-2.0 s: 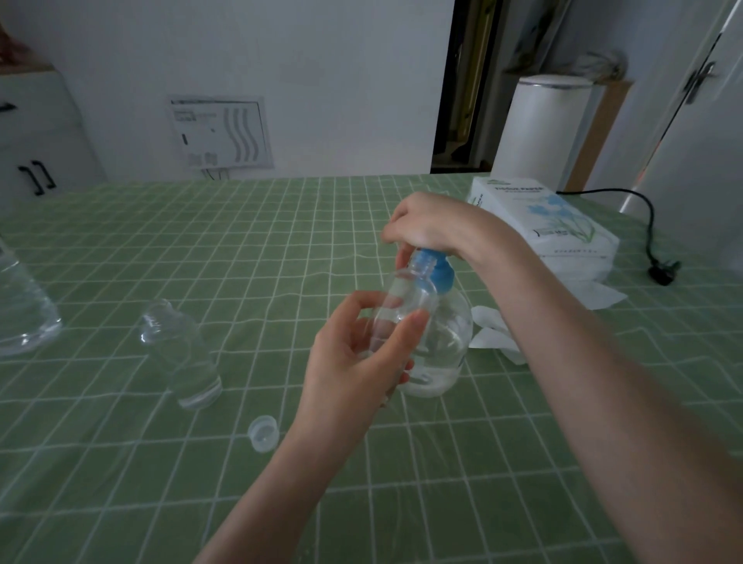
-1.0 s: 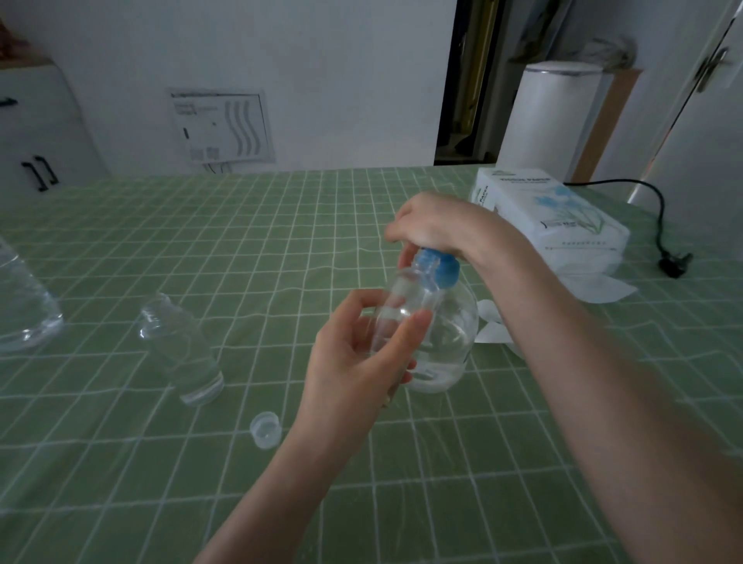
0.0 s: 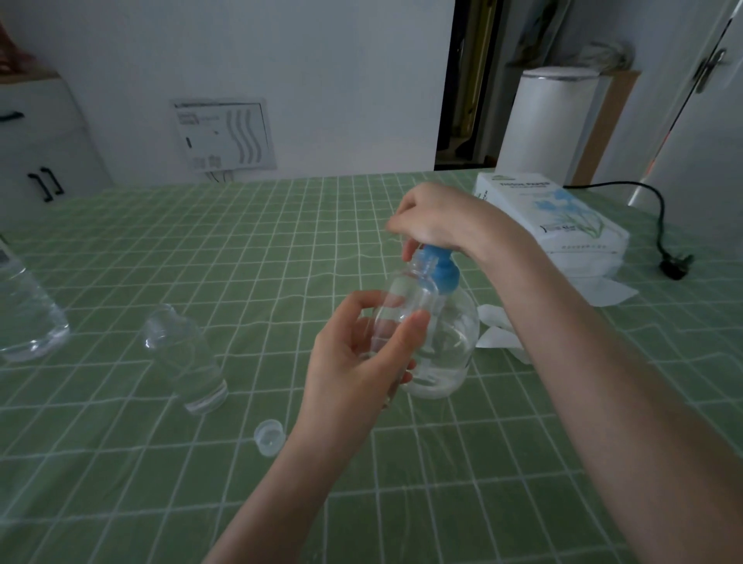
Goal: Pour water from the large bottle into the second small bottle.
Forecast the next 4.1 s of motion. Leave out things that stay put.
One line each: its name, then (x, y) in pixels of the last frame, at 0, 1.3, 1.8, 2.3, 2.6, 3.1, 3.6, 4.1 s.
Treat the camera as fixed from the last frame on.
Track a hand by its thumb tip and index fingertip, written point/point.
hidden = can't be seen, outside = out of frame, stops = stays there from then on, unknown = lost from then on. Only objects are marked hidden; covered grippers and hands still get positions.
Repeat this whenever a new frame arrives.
right hand: (387, 224)/(393, 232) (389, 235)/(393, 242) (386, 241)/(390, 245) (383, 236)/(387, 241) (384, 239)/(389, 247) (383, 238)/(387, 241) (385, 230)/(389, 233) (386, 236)/(391, 241)

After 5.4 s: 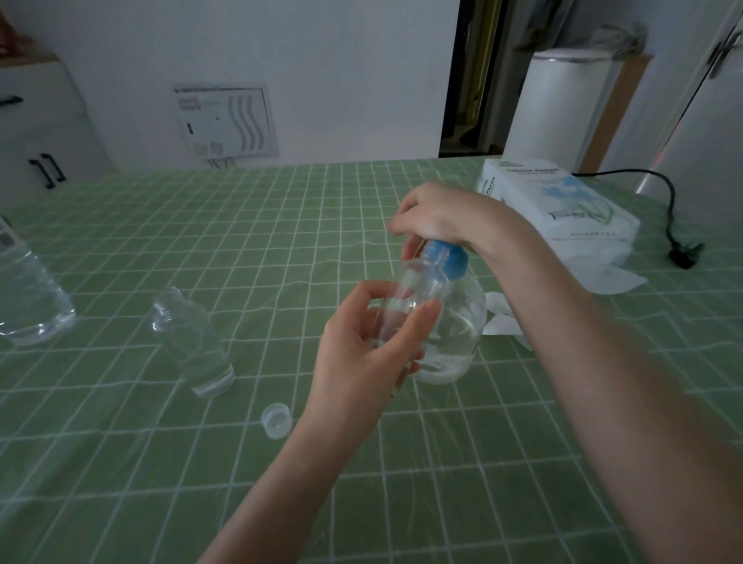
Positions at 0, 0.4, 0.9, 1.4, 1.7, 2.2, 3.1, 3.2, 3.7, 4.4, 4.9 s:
left hand: (443, 311)/(428, 305) (443, 300)/(428, 292) (441, 297)/(426, 289) (443, 301)/(433, 302) (438, 295)/(432, 296) (436, 305)/(433, 304) (436, 307)/(432, 302) (437, 305)/(433, 300) (438, 309)/(433, 304) (438, 308)/(432, 303) (442, 303)/(435, 297)
right hand: (383, 225)/(393, 227) (398, 192)/(397, 202) (377, 163)/(389, 214) (376, 186)/(397, 207) (375, 181)/(397, 200) (385, 219)/(381, 224) (378, 208)/(394, 221) (377, 199)/(394, 218) (380, 215)/(392, 222) (379, 211)/(391, 218) (375, 197)/(388, 210)

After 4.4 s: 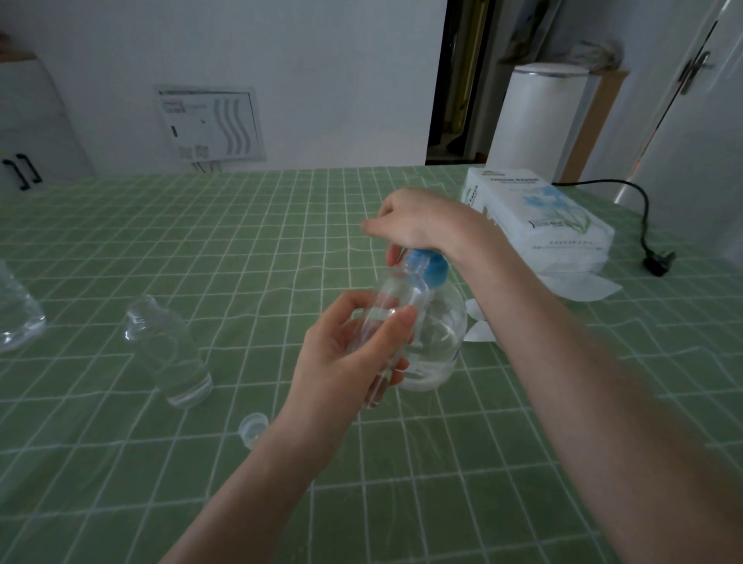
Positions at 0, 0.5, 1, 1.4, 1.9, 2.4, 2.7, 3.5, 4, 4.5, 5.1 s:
right hand: (360, 220)/(374, 226) (357, 205)/(371, 219) (365, 213)/(372, 223) (367, 224)/(376, 235) (364, 219)/(375, 232) (367, 223)/(376, 231) (366, 217)/(373, 227) (367, 222)/(376, 232) (367, 217)/(375, 224) (367, 224)/(374, 234) (368, 224)/(378, 238)

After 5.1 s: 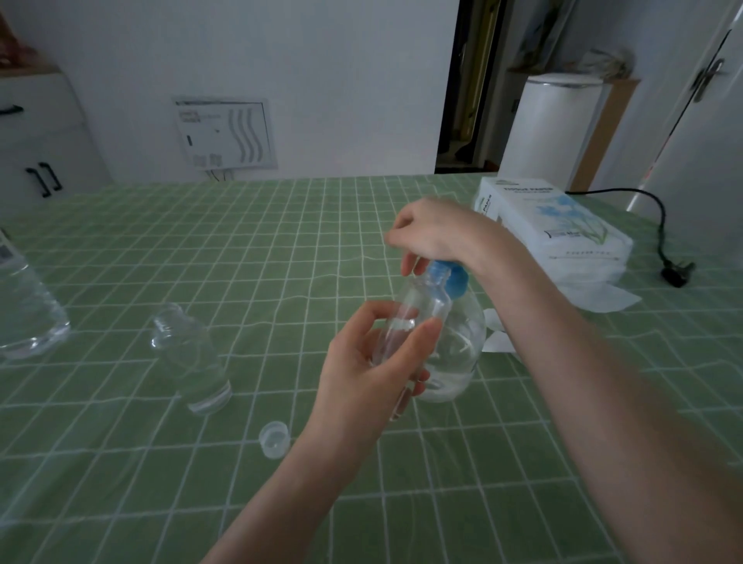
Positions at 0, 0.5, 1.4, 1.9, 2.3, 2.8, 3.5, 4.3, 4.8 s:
right hand: (387, 235)/(395, 248) (367, 198)/(392, 221) (371, 217)/(394, 238) (378, 215)/(395, 231) (379, 228)/(394, 232) (378, 221)/(393, 233) (380, 214)/(400, 235) (382, 230)/(392, 250) (385, 233)/(395, 244)

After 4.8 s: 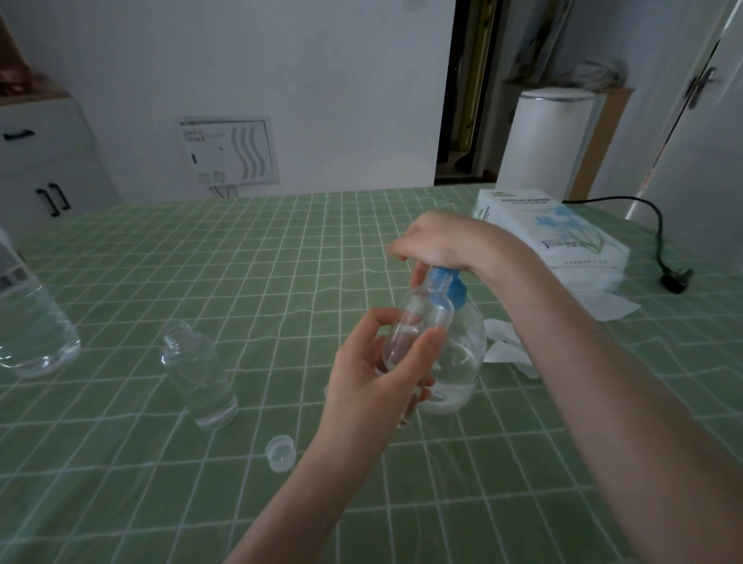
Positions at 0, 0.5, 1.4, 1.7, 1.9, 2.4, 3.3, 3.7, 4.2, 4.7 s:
right hand: (386, 246)/(396, 256) (388, 258)/(394, 264) (389, 245)/(396, 254) (387, 248)/(395, 255) (385, 261)/(394, 255) (388, 245)/(396, 254) (382, 253)/(392, 252) (387, 242)/(396, 252) (384, 252)/(395, 259) (384, 251)/(394, 255)

